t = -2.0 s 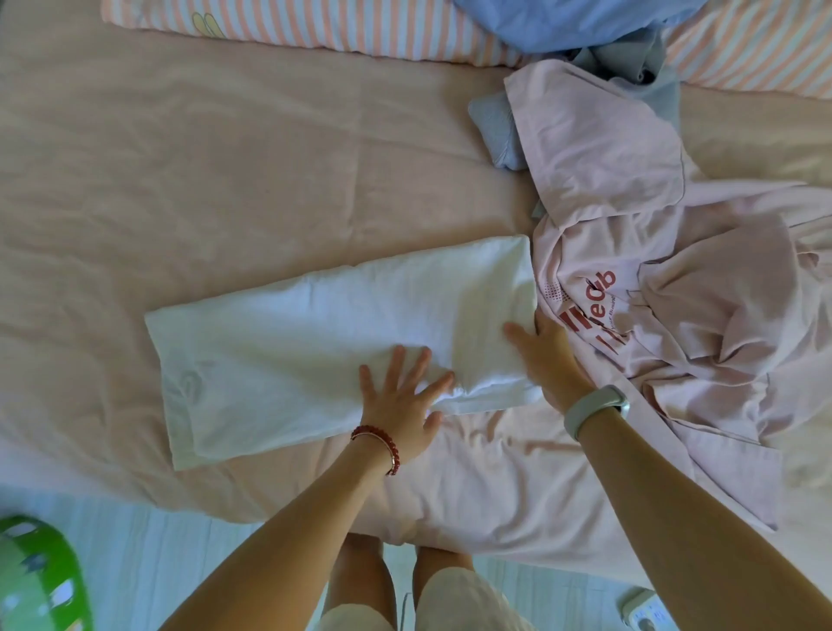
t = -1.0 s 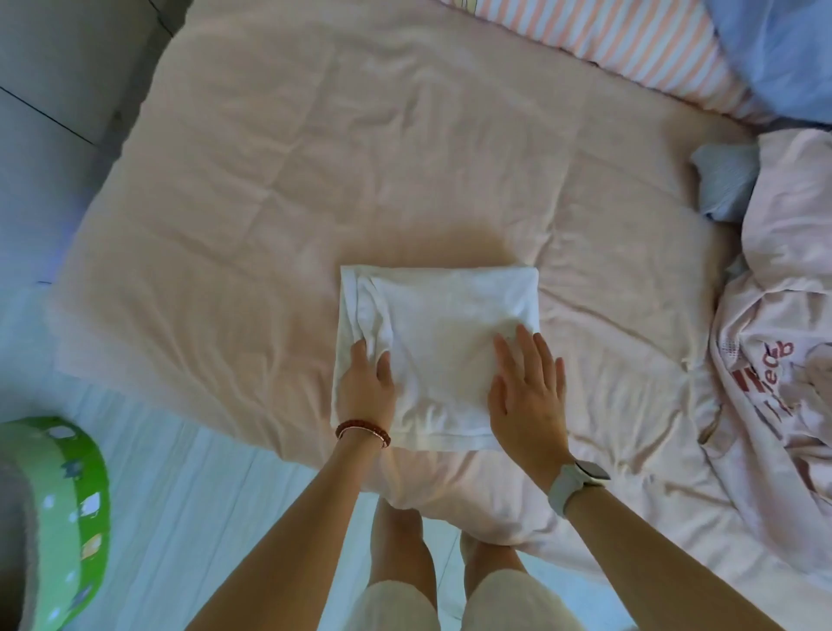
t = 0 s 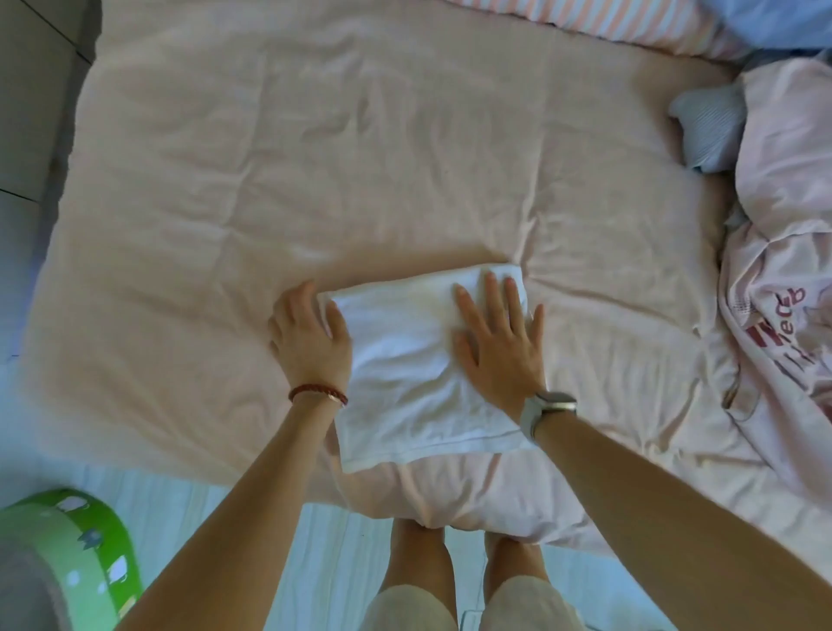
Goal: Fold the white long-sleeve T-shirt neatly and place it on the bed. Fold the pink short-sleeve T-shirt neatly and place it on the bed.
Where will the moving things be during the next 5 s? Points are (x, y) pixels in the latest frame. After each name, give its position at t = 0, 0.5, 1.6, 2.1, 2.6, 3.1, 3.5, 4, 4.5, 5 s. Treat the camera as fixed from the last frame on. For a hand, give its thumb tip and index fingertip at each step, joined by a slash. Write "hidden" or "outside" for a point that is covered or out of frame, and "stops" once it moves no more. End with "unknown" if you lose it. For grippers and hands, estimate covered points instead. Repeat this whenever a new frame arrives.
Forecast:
white long-sleeve T-shirt: (419, 367) (428, 370) (369, 156) (364, 161) (335, 149) stops
pink short-sleeve T-shirt: (784, 286) (784, 286) (784, 286) (784, 286) (784, 286) (784, 286) (766, 303) (726, 379) (773, 391) (808, 435)
left hand: (328, 302)/(312, 285) (381, 357)/(358, 322) (274, 79)/(239, 55) (340, 205)/(329, 165) (473, 338)/(460, 300) (787, 394)/(760, 367) (789, 396)/(768, 390) (728, 489)/(685, 473) outside/(820, 555) outside
right hand: (455, 338)/(458, 293) (516, 387)/(532, 342) (448, 159)/(478, 128) (410, 241)/(400, 190) (606, 366)/(605, 337) outside outside outside/(810, 445) (725, 482)/(797, 508) outside

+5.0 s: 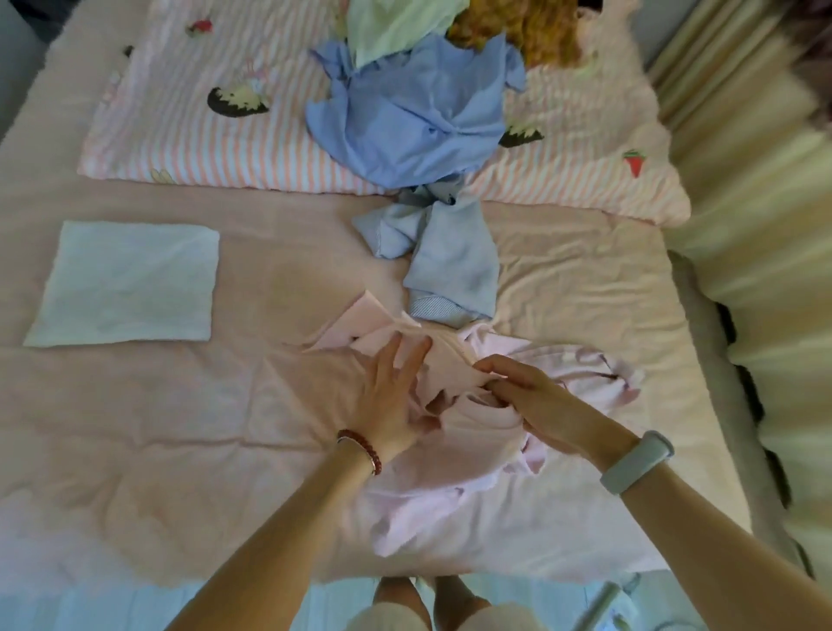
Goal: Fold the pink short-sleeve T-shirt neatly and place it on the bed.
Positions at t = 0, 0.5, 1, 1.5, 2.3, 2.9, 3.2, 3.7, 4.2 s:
pink short-sleeve T-shirt: (468, 416) (532, 435) outside outside (567, 541) (469, 384) (470, 378) (477, 417) (470, 430)
left hand: (444, 401)/(427, 337) (551, 358)/(577, 357) unknown
right hand: (485, 384)/(465, 387) (695, 456)/(675, 416) unknown

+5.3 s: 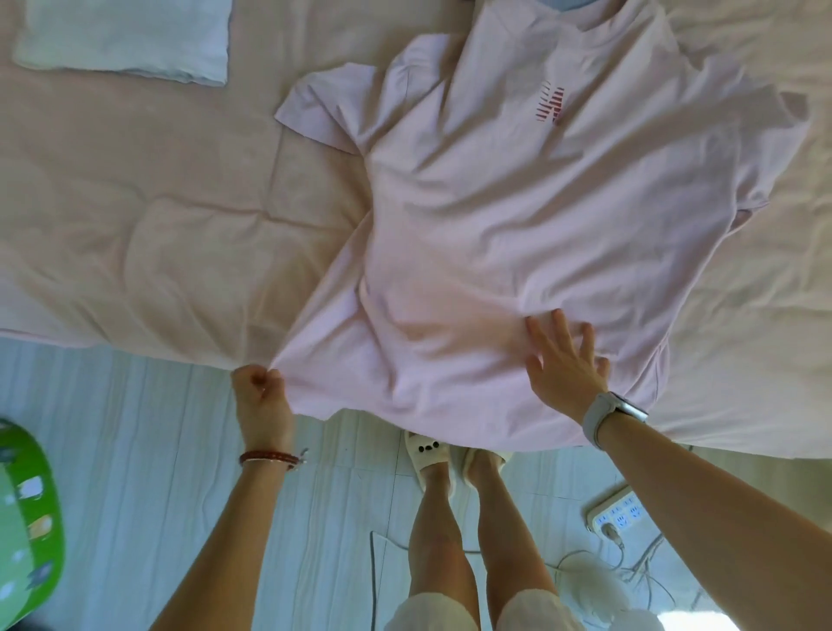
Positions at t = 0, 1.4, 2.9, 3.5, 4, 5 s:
pink short-sleeve T-shirt: (526, 234) (517, 182) (470, 212) (481, 195) (492, 216) (545, 199)
left hand: (277, 370)/(273, 375) (318, 165)/(320, 157) (277, 239)/(282, 241) (307, 321)/(299, 336) (278, 352)/(260, 339) (674, 111)/(669, 98)
right hand: (532, 355)/(528, 316) (389, 52)/outside (348, 84)/(341, 84) (367, 274)/(340, 247) (391, 338)/(371, 313) (787, 166)/(765, 182)

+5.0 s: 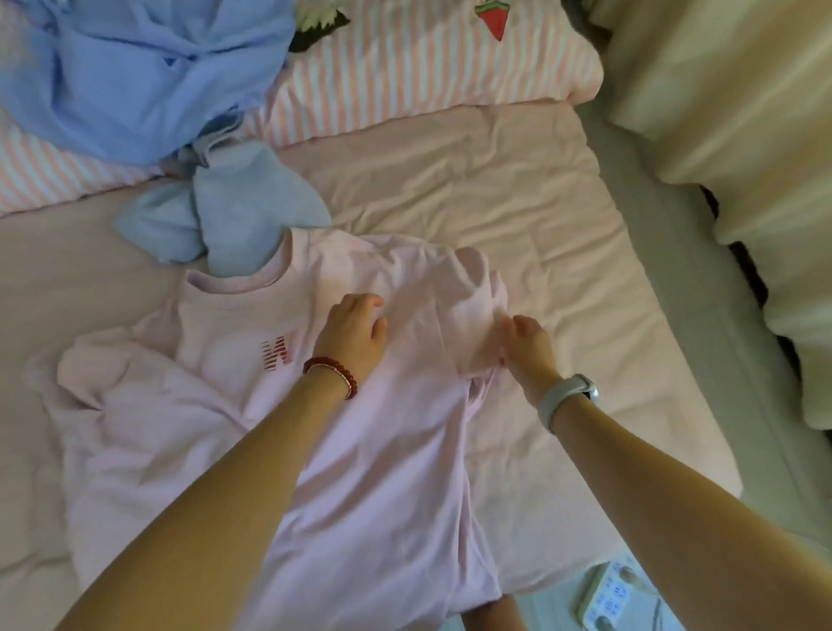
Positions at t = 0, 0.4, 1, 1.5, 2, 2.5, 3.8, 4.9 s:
pink short-sleeve T-shirt: (299, 436) (383, 387) (396, 390) (392, 389) (356, 409) (320, 459) (391, 478) (373, 440)
left hand: (377, 317)/(376, 298) (442, 263)/(434, 231) (420, 240)/(425, 246) (426, 248)/(421, 246) (438, 300)/(434, 277) (453, 416)/(450, 421) (489, 416)/(500, 421) (425, 283)/(425, 250)
right hand: (502, 317)/(496, 331) (597, 275)/(592, 290) (569, 340)/(581, 349) (578, 353)/(593, 365) (580, 407)/(585, 400) (482, 524)/(481, 522) (561, 541)/(555, 538) (567, 324)/(567, 329)

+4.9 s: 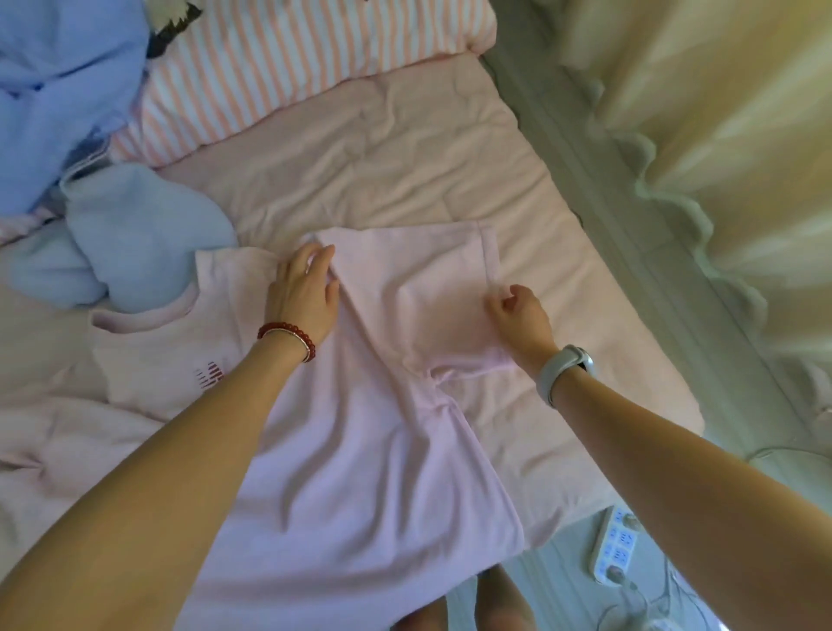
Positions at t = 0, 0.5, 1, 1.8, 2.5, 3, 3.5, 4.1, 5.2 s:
pink short-sleeve T-shirt: (286, 455) (315, 396) (237, 449) (235, 471) (186, 442) (223, 472) (171, 483) (135, 497) (207, 483)
left hand: (330, 279)/(325, 244) (376, 219)/(378, 219) (242, 272)/(288, 299) (145, 370)/(137, 353) (63, 289)/(55, 297) (24, 424)/outside (15, 451)/(17, 449) outside (73, 454)/(69, 445)
right hand: (488, 292)/(493, 297) (538, 251)/(537, 267) (307, 461)/(275, 421) (299, 344)/(291, 328) (248, 218)/(252, 217) (144, 376)/(119, 351) (83, 428)/(85, 397) (87, 428)/(93, 400) (186, 432)/(195, 433)

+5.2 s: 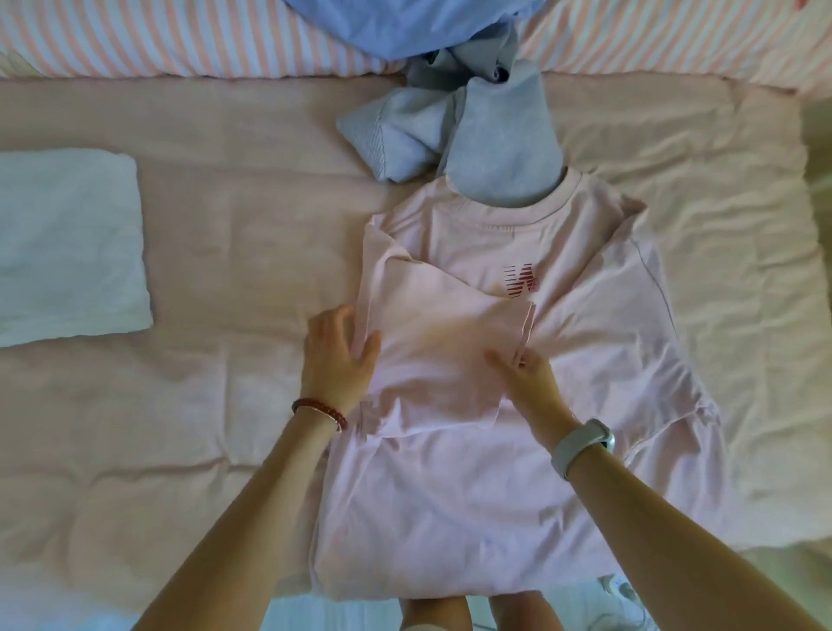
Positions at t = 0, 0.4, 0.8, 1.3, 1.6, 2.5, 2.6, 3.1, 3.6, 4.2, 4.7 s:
pink short-sleeve T-shirt: (514, 410) (527, 409) (527, 411) (525, 411) (531, 389) (557, 475) (539, 479) (540, 480) (561, 479) (612, 407) (525, 452)
left hand: (374, 330)/(358, 318) (379, 273)/(369, 278) (404, 291)/(371, 252) (414, 273)/(376, 201) (425, 238)/(389, 198) (411, 466)/(439, 469) (410, 525)/(433, 520) (429, 394)/(419, 361) (429, 372)/(401, 362) (431, 209)/(402, 193) (370, 500)/(398, 481)
right hand: (483, 352)/(484, 356) (517, 376)/(516, 398) (485, 420)/(496, 436) (568, 356)/(564, 335) (608, 244)/(622, 199) (702, 453)/(674, 441) (685, 498)/(662, 485) (626, 378)/(614, 348) (667, 342)/(661, 330) (793, 201)/(775, 194) (675, 477)/(666, 460)

